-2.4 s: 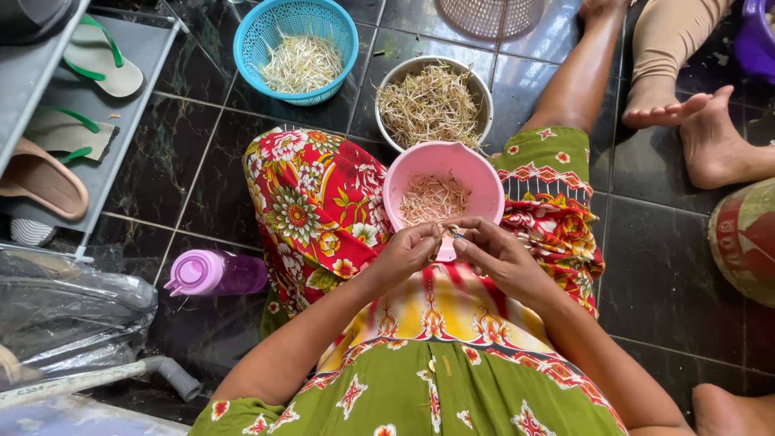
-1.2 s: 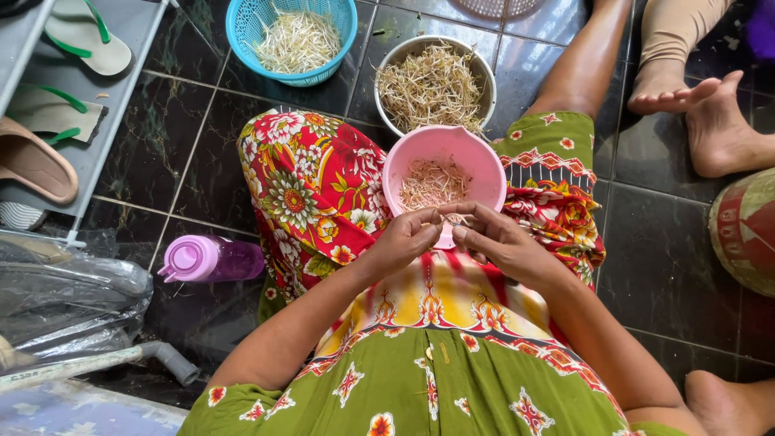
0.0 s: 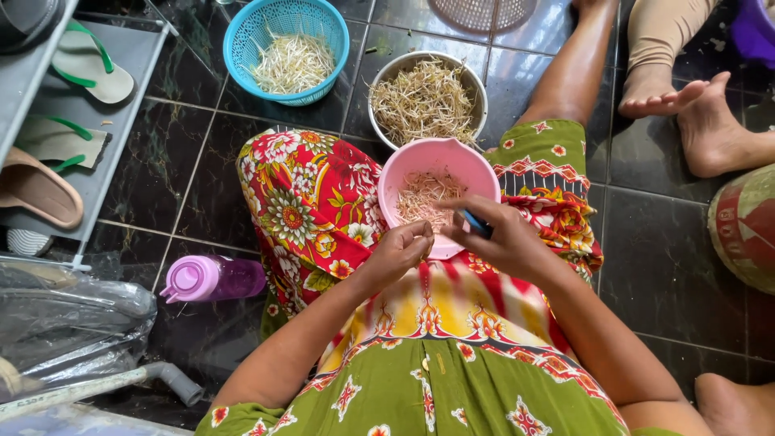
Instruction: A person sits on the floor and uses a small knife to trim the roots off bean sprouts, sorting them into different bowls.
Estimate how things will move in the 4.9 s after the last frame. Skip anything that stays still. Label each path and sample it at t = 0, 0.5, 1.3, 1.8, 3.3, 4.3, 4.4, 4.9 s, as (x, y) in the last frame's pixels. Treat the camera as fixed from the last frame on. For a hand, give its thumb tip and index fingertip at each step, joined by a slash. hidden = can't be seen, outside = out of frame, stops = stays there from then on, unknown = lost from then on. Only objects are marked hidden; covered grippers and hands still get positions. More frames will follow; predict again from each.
small blue-handled knife: (476, 223) (472, 219) (448, 238) (335, 77) (452, 135) (431, 116) (433, 112) (432, 74)
pink plastic bowl: (438, 191) (438, 191) (438, 191) (438, 191) (413, 161) stops
left hand: (424, 244)/(432, 250) (424, 248)/(431, 253) (421, 247)/(425, 254) (413, 266)/(416, 274) (415, 237)/(416, 242) stops
right hand: (445, 236)/(435, 207) (447, 228)/(452, 220) (429, 252)/(426, 245) (321, 88)/(314, 65) (446, 141)/(452, 135) (411, 119)/(404, 113) (408, 117)/(409, 111) (419, 81)/(418, 74)

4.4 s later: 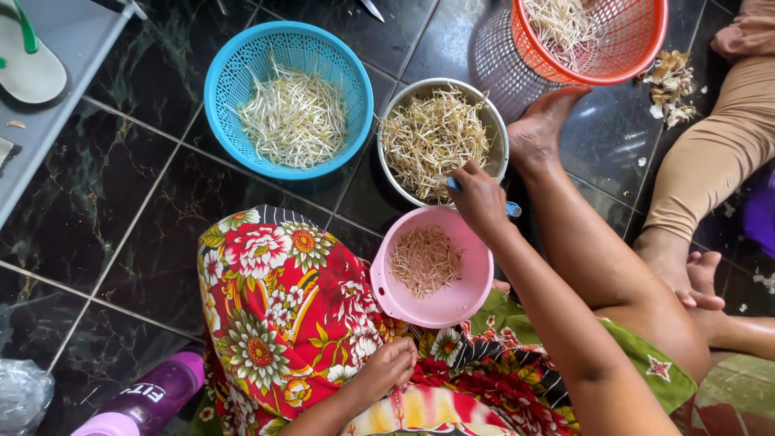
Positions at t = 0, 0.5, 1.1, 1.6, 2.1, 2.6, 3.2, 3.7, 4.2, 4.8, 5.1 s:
small blue-handled knife: (481, 196) (503, 158) (521, 311) (509, 319) (462, 323) (456, 325) (523, 330) (509, 335) (513, 336) (523, 342) (514, 335)
bean sprout: hidden hidden (479, 275) hidden hidden hidden (483, 310) (460, 308) (461, 303) (477, 315) (469, 328)
left hand: (409, 358)/(414, 365) (409, 348)/(410, 357) (400, 358)/(405, 363) (383, 345)/(386, 352) (410, 341)/(413, 352) (399, 328)/(401, 345) (437, 327)/(440, 342) (442, 320)/(459, 329) (448, 321)/(457, 335) (454, 333)/(455, 348) (450, 332)/(456, 349)
right hand: (448, 187)/(450, 178) (484, 161)/(485, 147) (472, 307)/(469, 296) (469, 304)/(457, 297) (431, 299)/(424, 293) (418, 334)/(417, 329) (493, 314)/(485, 311) (480, 310)/(473, 302) (484, 327)/(469, 306) (537, 307)/(475, 294) (478, 345)/(469, 323)

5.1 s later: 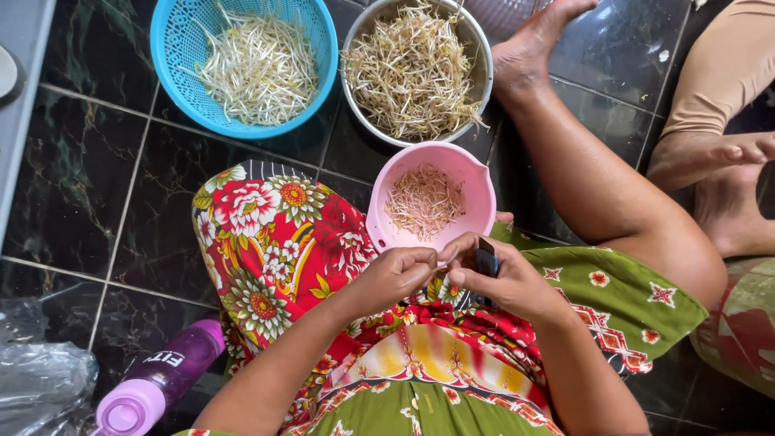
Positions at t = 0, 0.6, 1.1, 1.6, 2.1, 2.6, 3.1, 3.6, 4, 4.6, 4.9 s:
small blue-handled knife: (487, 266) (475, 207) (439, 208) (489, 215) (440, 133) (478, 62) (390, 105) (411, 91) (420, 103) (483, 54) (428, 47)
left hand: (422, 271)/(429, 286) (431, 291)/(432, 305) (426, 286)/(428, 297) (425, 281)/(429, 294) (425, 282)/(428, 294) (422, 283)/(427, 295) (419, 290)/(418, 297) (419, 294)/(416, 303) stops
right hand: (450, 280)/(441, 259) (464, 213)/(462, 177) (401, 213)/(403, 198) (457, 216)/(452, 205) (402, 138)/(394, 113) (464, 77)/(462, 52) (491, 6)/outside (402, 102)/(395, 78) (381, 97)/(374, 76) (454, 76)/(471, 52) (413, 46)/(407, 37)

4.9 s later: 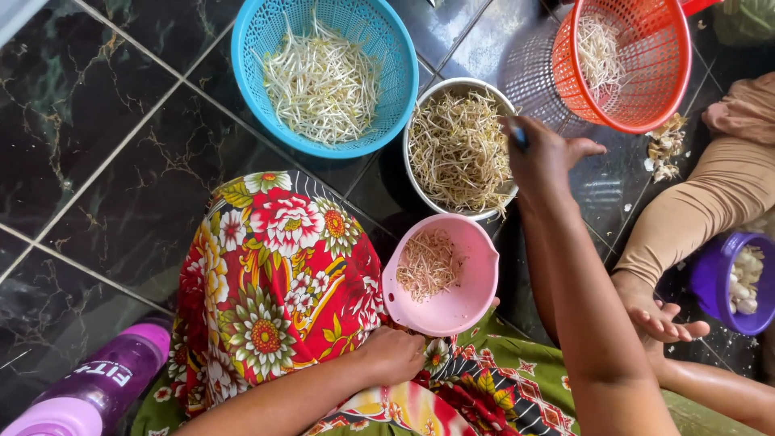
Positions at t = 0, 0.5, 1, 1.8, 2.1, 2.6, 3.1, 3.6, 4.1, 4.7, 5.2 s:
small blue-handled knife: (519, 137) (486, 136) (504, 143) (524, 176) (542, 180) (537, 202) (587, 279) (508, 367) (463, 367) (539, 351) (484, 394)
bean sprout: hidden hidden hidden hidden hidden hidden (543, 239) (478, 307) (425, 364) (427, 353) (428, 344)
left hand: (417, 355)/(408, 356) (417, 357)/(406, 359) (417, 357)/(407, 356) (418, 352)/(410, 351) (417, 351)/(407, 351) (419, 355)/(410, 356) (428, 361)/(417, 364) (429, 355)/(422, 366) (428, 343)/(421, 362) (421, 333)/(415, 351) (434, 332)/(427, 350)
right hand: (507, 130)/(504, 120) (434, 132)/(431, 131) (482, 153)/(496, 156) (492, 158)/(501, 149) (512, 179)/(514, 171) (524, 206)/(522, 203) (557, 255)/(548, 244) (494, 380)/(485, 375) (455, 375)/(450, 367) (523, 347)/(519, 335) (480, 367)/(450, 348)

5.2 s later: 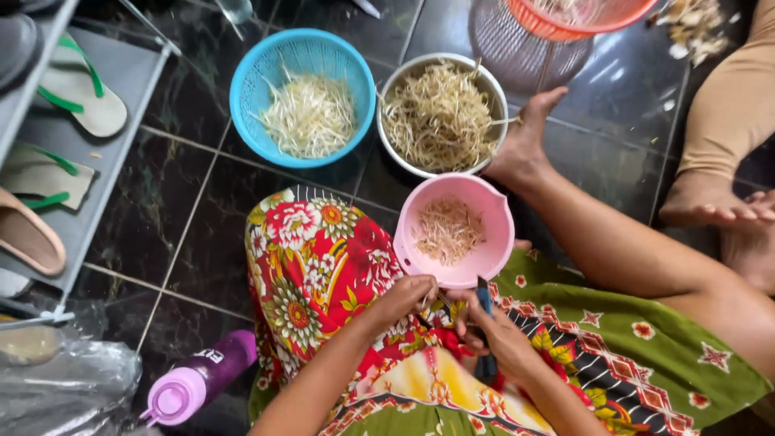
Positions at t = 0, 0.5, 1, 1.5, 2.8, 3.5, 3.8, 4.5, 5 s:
small blue-handled knife: (486, 325) hidden hidden hidden (453, 272) (441, 221) (459, 231) (489, 262) (457, 242)
bean sprout: (430, 297) (433, 283) (435, 283) (435, 280) (431, 286) hidden hidden hidden hidden
right hand: (471, 299)/(447, 293) (456, 295)/(443, 277) (445, 291)/(436, 274) (444, 287)/(435, 276) (437, 288)/(433, 282) (434, 227)/(431, 216) (434, 231)/(434, 218) (519, 99)/(517, 98) (521, 92)/(512, 89)

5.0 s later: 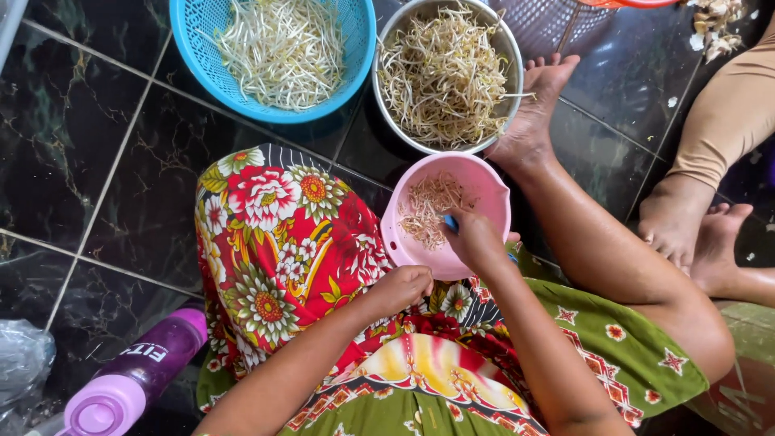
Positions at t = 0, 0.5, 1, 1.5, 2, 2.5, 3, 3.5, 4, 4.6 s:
small blue-handled knife: (455, 225) (465, 213) (454, 199) (484, 237) (474, 229) (518, 123) (533, 127) (523, 219) (502, 173) (472, 115)
right hand: (580, 63)/(556, 52) (577, 62)/(556, 49) (575, 65)/(546, 45) (572, 70)/(558, 57) (576, 64)/(553, 55) (509, 127)/(511, 110) (521, 137)/(523, 121) (485, 200)/(483, 187) (468, 173)/(469, 157) (440, 112)/(443, 94)

